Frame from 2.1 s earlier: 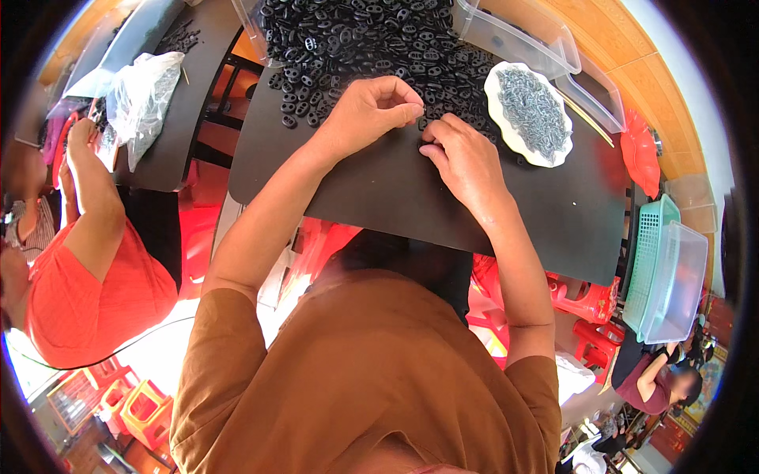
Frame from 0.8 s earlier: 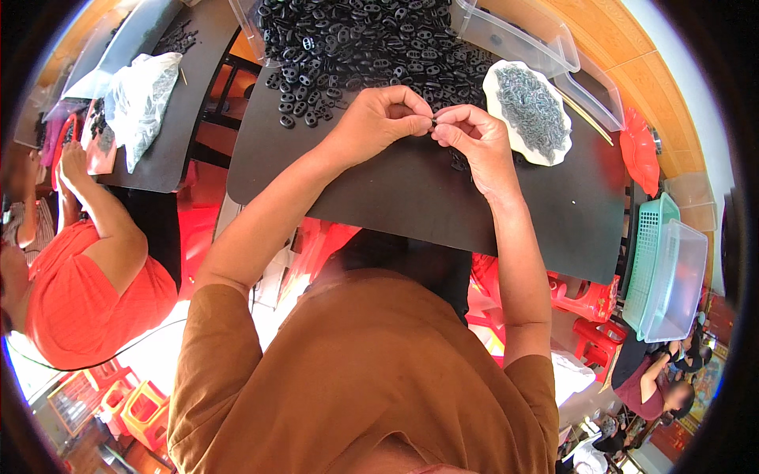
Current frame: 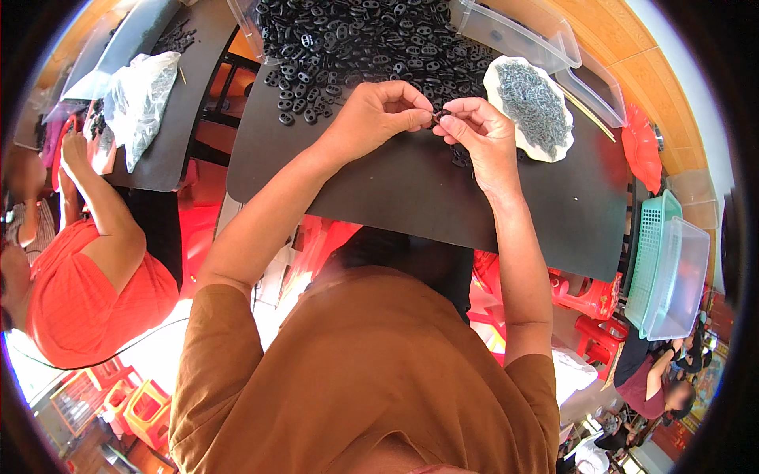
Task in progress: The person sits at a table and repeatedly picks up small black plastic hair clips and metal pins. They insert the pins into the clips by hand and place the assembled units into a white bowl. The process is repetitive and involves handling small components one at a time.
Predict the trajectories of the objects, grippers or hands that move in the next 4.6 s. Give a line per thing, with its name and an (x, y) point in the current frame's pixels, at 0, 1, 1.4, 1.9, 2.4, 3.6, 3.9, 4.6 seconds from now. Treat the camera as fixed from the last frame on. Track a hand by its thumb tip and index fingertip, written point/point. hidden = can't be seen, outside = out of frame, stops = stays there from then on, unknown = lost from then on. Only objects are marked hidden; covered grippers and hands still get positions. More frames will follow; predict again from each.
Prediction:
left hand: (427, 116)/(427, 113) (426, 117)/(425, 113) (425, 119)/(426, 115) (425, 119)/(427, 115) (427, 122)/(427, 118) (430, 122)/(427, 128) (429, 129)/(429, 123) (331, 131)/(329, 117)
right hand: (444, 119)/(443, 109) (440, 122)/(441, 112) (439, 122)/(440, 112) (437, 124)/(438, 116) (436, 124)/(437, 118) (437, 126)/(439, 120) (441, 127)/(443, 122) (432, 131)/(430, 121)

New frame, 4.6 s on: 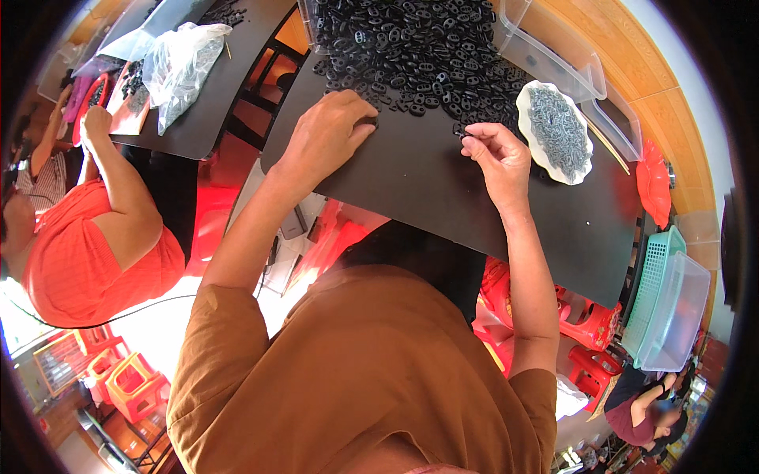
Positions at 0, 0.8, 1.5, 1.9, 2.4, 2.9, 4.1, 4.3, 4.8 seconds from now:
black oval plastic clip shell: hidden hidden (451, 113) (459, 116) (460, 117) (456, 124) (451, 141) stops
left hand: (370, 126)/(370, 113) (411, 128)/(420, 119) (440, 114)/(450, 104) (447, 117)/(456, 107) (450, 119)/(456, 109) (450, 130)/(456, 120) (443, 141)/(452, 135) stops

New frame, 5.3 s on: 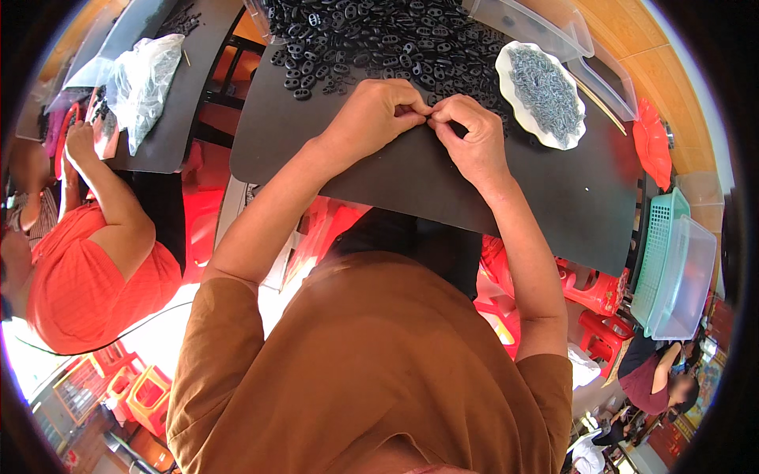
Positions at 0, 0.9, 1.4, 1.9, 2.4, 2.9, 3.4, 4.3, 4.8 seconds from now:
small black plastic clip insert: (428, 116) (553, 56) hidden hidden hidden hidden hidden hidden hidden
black oval plastic clip shell: (427, 115) (553, 56) hidden hidden hidden hidden hidden hidden hidden
left hand: (420, 117)/(424, 109) (421, 117)/(420, 112) (425, 127)/(414, 123) (432, 108)/(430, 100) (437, 106)/(435, 100) (451, 117)/(460, 112) (450, 124)/(463, 119) (385, 116)/(385, 75) (387, 129)/(388, 88)
right hand: (437, 119)/(440, 119) (556, 60)/(557, 55) (564, 35)/(563, 27) (526, 92)/(526, 87) (521, 93)/(522, 91) (528, 97)/(530, 93) (529, 91)/(526, 86) (405, 103)/(404, 94) (414, 78)/(412, 75)

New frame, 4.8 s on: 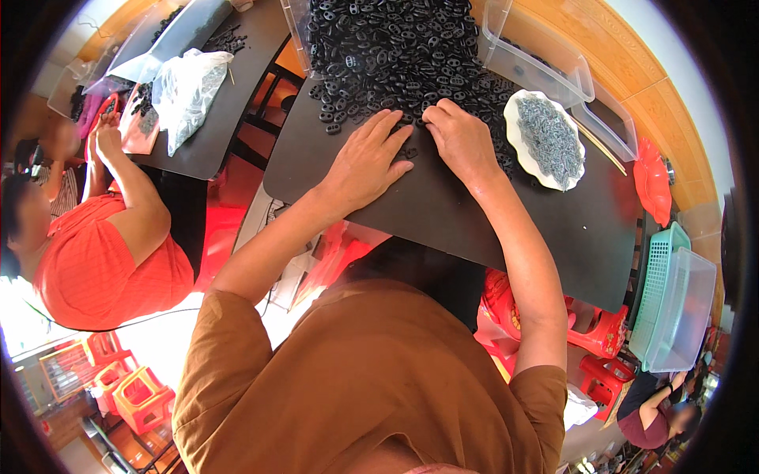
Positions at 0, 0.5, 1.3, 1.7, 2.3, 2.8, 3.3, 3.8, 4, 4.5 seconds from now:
small black plastic clip insert: hidden hidden hidden hidden hidden hidden (475, 119) (465, 134) (514, 118) (618, 141)
left hand: (406, 167)/(410, 130) (453, 213)/(457, 163) (455, 173)/(464, 166) (410, 128)/(415, 115) (418, 128)/(419, 116) (417, 123)/(423, 111) (450, 126)/(454, 119) (447, 147)/(446, 139) (442, 142)/(444, 133) (538, 131)/(548, 109)
right hand: (433, 123)/(432, 120) (476, 115)/(477, 111) (479, 152)/(479, 144) (445, 176)/(442, 166) (456, 152)/(455, 141) (459, 139)/(461, 136) (479, 119)/(476, 110) (470, 141)/(466, 129) (520, 118)/(519, 113) (624, 145)/(628, 141)

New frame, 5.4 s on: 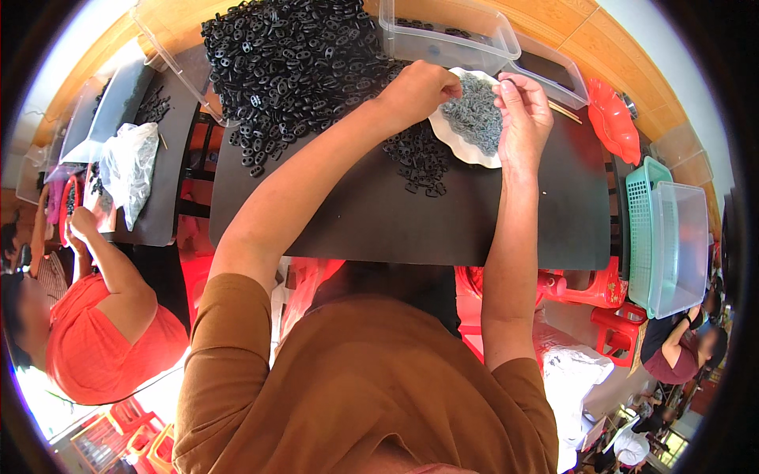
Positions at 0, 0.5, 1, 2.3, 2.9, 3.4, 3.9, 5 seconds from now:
small black plastic clip insert: (499, 82) (473, 87) (456, 99) (398, 118) stops
tiny metal pin: hidden (454, 89) (455, 98) (392, 112) stops
left hand: (446, 99)/(455, 92) (451, 92)/(451, 86) (454, 102)/(452, 95) (382, 116)/(382, 108) (383, 115)/(382, 109) (383, 114)/(384, 109) (387, 114)/(390, 110) (389, 117)/(393, 109)
right hand: (505, 82)/(508, 77) (472, 90)/(473, 84) (455, 105)/(455, 102) (401, 121)/(402, 115) stops

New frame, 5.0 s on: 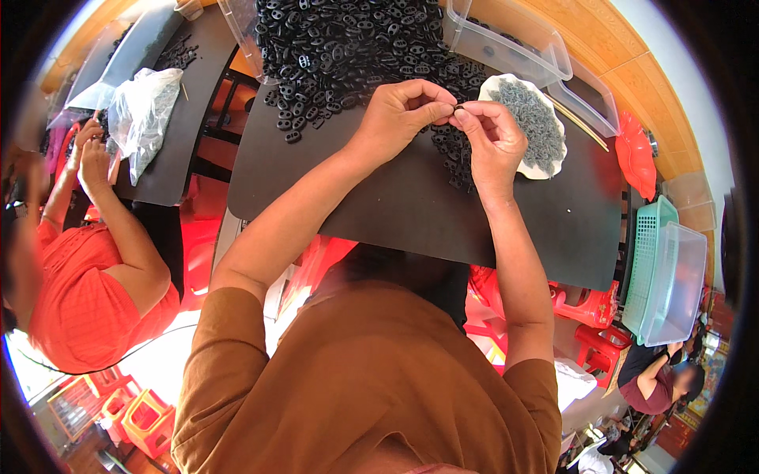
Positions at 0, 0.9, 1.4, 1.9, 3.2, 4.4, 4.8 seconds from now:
small black plastic clip insert: (458, 108) (453, 106) (452, 111) (444, 110) (427, 122) (410, 141) (412, 143)
black oval plastic clip shell: hidden hidden hidden hidden (417, 116) (406, 141) (409, 142)
left hand: (448, 109)/(452, 102) (443, 106)/(446, 101) (443, 109)/(443, 109) (397, 126)/(400, 108) (407, 120)/(415, 105) (398, 143)/(403, 136) (401, 144)/(405, 137)
right hand: (459, 111)/(462, 108) (454, 114)/(459, 102) (458, 112)/(458, 102) (452, 114)/(450, 105) (433, 125)/(433, 119) (411, 150)/(416, 135) (412, 151)/(418, 139)

